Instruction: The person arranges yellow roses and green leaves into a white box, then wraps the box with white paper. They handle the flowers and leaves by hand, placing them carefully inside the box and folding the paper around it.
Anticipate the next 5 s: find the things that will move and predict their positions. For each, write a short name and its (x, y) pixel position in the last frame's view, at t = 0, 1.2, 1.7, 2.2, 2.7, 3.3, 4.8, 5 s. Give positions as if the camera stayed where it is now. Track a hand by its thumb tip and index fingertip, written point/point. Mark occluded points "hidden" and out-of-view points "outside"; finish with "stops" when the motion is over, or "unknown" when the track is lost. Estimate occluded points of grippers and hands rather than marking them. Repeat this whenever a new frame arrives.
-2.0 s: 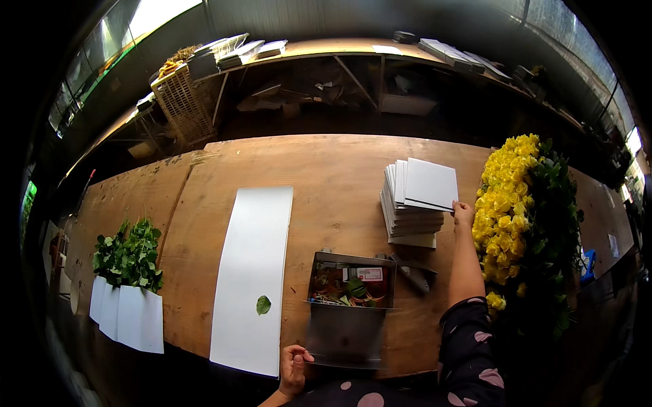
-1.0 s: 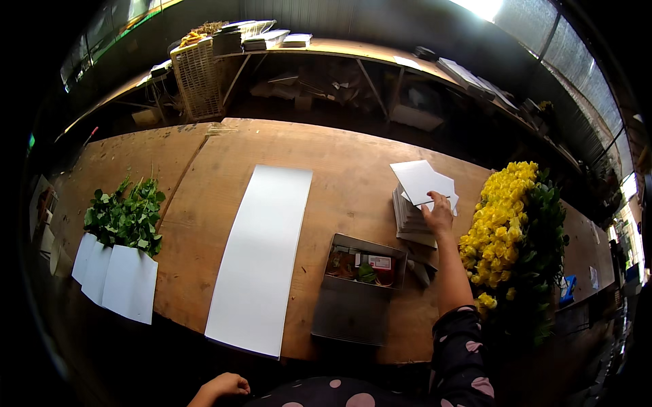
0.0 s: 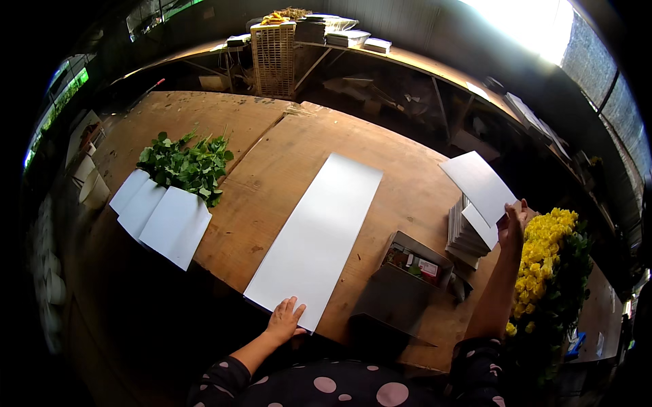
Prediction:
white cardboard card: (479, 186) (374, 243) (360, 250) (362, 243) (402, 274) hidden (375, 329) (372, 322)
long white wrapping sheet: (318, 239) (381, 290) (387, 286) (392, 285) (440, 271) (405, 298) (352, 315) (362, 305)
left hand: (304, 328)/(302, 307) (315, 236)/(331, 257) (351, 250)/(359, 249) (351, 242)/(360, 241) (379, 283)/(391, 274) (361, 302)/(355, 294) (364, 311)/(380, 298) (395, 294)/(414, 283)
right hand: (507, 204)/(519, 199) (412, 250)/(412, 234) (392, 258)/(394, 245) (403, 256)/(406, 238) (459, 314)/(453, 300) (394, 329)/(385, 318) (367, 326)/(363, 328) (369, 325)/(363, 326)

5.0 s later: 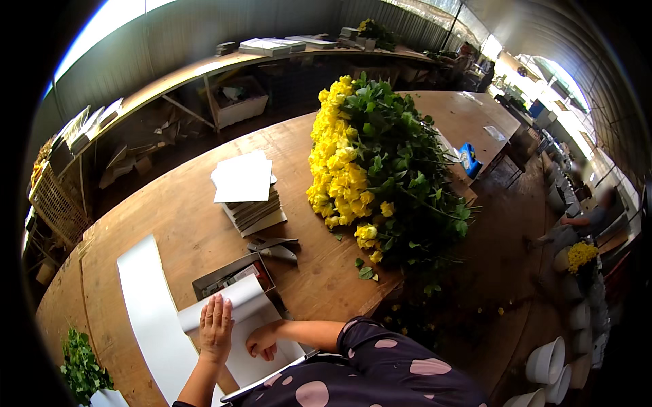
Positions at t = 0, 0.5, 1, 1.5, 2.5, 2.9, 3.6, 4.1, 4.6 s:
white cardboard card: (248, 356) (248, 356) (249, 343) (253, 340) (253, 347) stops
pair of yellow roses: hidden hidden hidden hidden hidden hidden (407, 215) (382, 242) (436, 257)
left hand: (230, 324)/(228, 305) (242, 333)/(244, 320) (263, 354)/(257, 335) (267, 357)/(258, 335) stops
right hand: (256, 356)/(256, 358) (254, 353)/(255, 356) (258, 358)/(269, 362) (273, 385)/(279, 377) outside (403, 220)/(401, 221) (407, 221)/(413, 213) (385, 245)/(388, 235) (434, 250)/(436, 244)

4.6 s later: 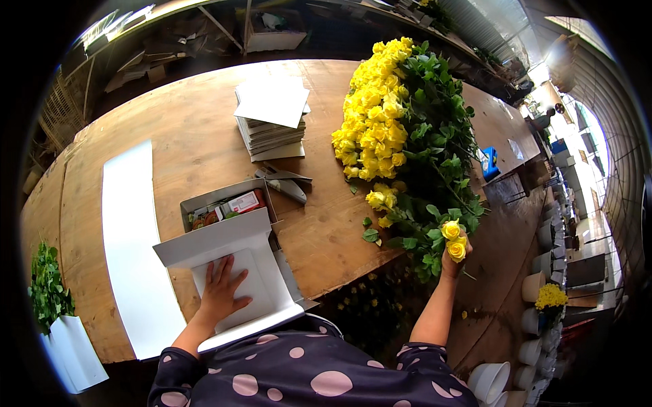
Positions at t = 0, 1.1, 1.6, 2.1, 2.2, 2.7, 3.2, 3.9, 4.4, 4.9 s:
pair of yellow roses: (448, 240) (432, 259) (449, 284) (409, 268) (388, 268) (352, 287) (312, 345) (308, 332) (357, 291) (435, 247)
yellow rose: hidden (419, 264) (432, 286) (396, 278) (381, 277) (354, 261) (319, 308) (301, 303) (280, 277) (249, 263)
left hand: (249, 301)/(244, 274) (251, 300)/(245, 274) (251, 300)/(246, 272) (244, 285)/(243, 272) (241, 280)/(241, 270) (279, 292)/(282, 254) (284, 322)/(295, 308) (287, 323)/(285, 301) (277, 304)/(261, 268) (214, 273)/(209, 256)
right hand: (449, 233)/(452, 227) (419, 264)/(431, 245) (437, 282)/(453, 263) (389, 273)/(404, 240) (372, 275)/(384, 238) (343, 300)/(335, 266) (287, 321)/(287, 295) (297, 317)/(290, 306) (339, 294)/(330, 281) (422, 239)/(421, 225)

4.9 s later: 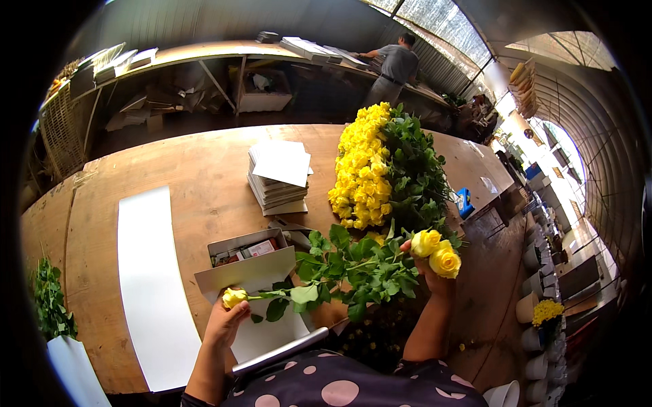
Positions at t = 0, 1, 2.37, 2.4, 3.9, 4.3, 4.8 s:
pair of yellow roses: (423, 258) (494, 214) (280, 337) (279, 338) (275, 340) stops
yellow rose: (275, 295) (279, 327) (266, 330) (266, 330) (257, 310) (252, 304) (256, 305)
left hand: (245, 303)/(237, 290) (242, 331)/(239, 330) (251, 358)/(241, 352) (249, 360)/(238, 355) (260, 350)/(256, 338) (259, 351)/(254, 338) (256, 353)/(251, 340)
right hand: (413, 254)/(411, 246) (500, 195)/(500, 192) (282, 342)/(266, 332) (281, 342)/(266, 333) (255, 314)/(255, 309) (260, 304)/(253, 296) (398, 193)/(397, 189)

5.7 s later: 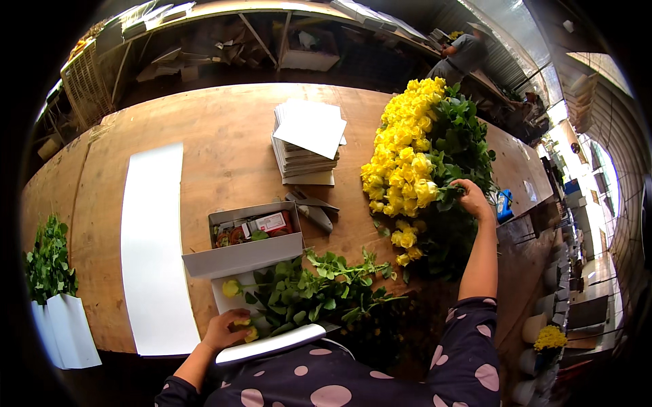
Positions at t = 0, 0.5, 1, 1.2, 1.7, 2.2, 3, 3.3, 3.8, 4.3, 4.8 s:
yellow rose: (440, 191) (508, 202) (511, 197) (507, 196) (531, 236) (533, 259) hidden hidden hidden hidden hidden
yellow rose: hidden hidden hidden hidden (384, 240) (384, 240) (373, 244) (421, 256) (407, 283) (257, 296) (256, 302)
right hand: (455, 196)/(452, 184) (511, 208)/(514, 194) (509, 204)/(516, 192) (498, 202)/(510, 197) (539, 232)/(552, 223) (553, 234)/(569, 227) (380, 253)/(380, 244) (419, 260)/(417, 253) (418, 285)/(413, 278) (262, 303)/(266, 298) (269, 303)/(268, 301)

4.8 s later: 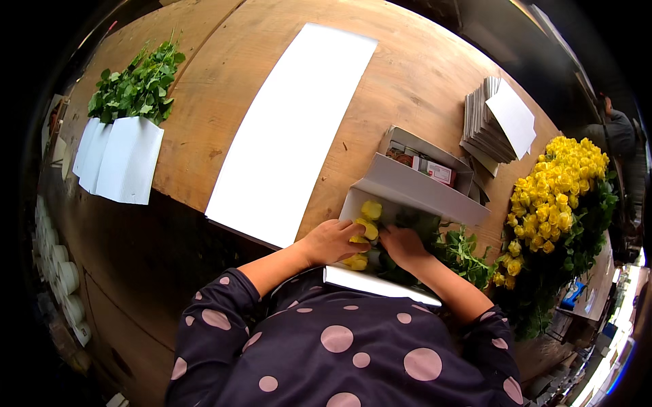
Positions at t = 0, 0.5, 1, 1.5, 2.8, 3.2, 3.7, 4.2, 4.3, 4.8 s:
yellow rose: hidden hidden hidden hidden (505, 254) (570, 297) (588, 338) (465, 253) (411, 223) (388, 200)
left hand: (356, 251)/(374, 248) (359, 250)/(375, 240) (367, 231)/(373, 233) (367, 228)/(373, 230) (352, 254)/(362, 224) (351, 253)/(363, 224) (355, 253)/(367, 225) (359, 255)/(368, 228) (361, 256)/(371, 228) (366, 257)/(376, 231)
right hand: (385, 241)/(385, 239) (389, 220)/(391, 217) (390, 224)/(387, 221) (375, 264)/(376, 261) (507, 259)/(511, 255) (572, 301)/(578, 297) (592, 345)/(598, 342) (485, 268)/(489, 265) (420, 233)/(425, 230) (394, 204)/(397, 201)

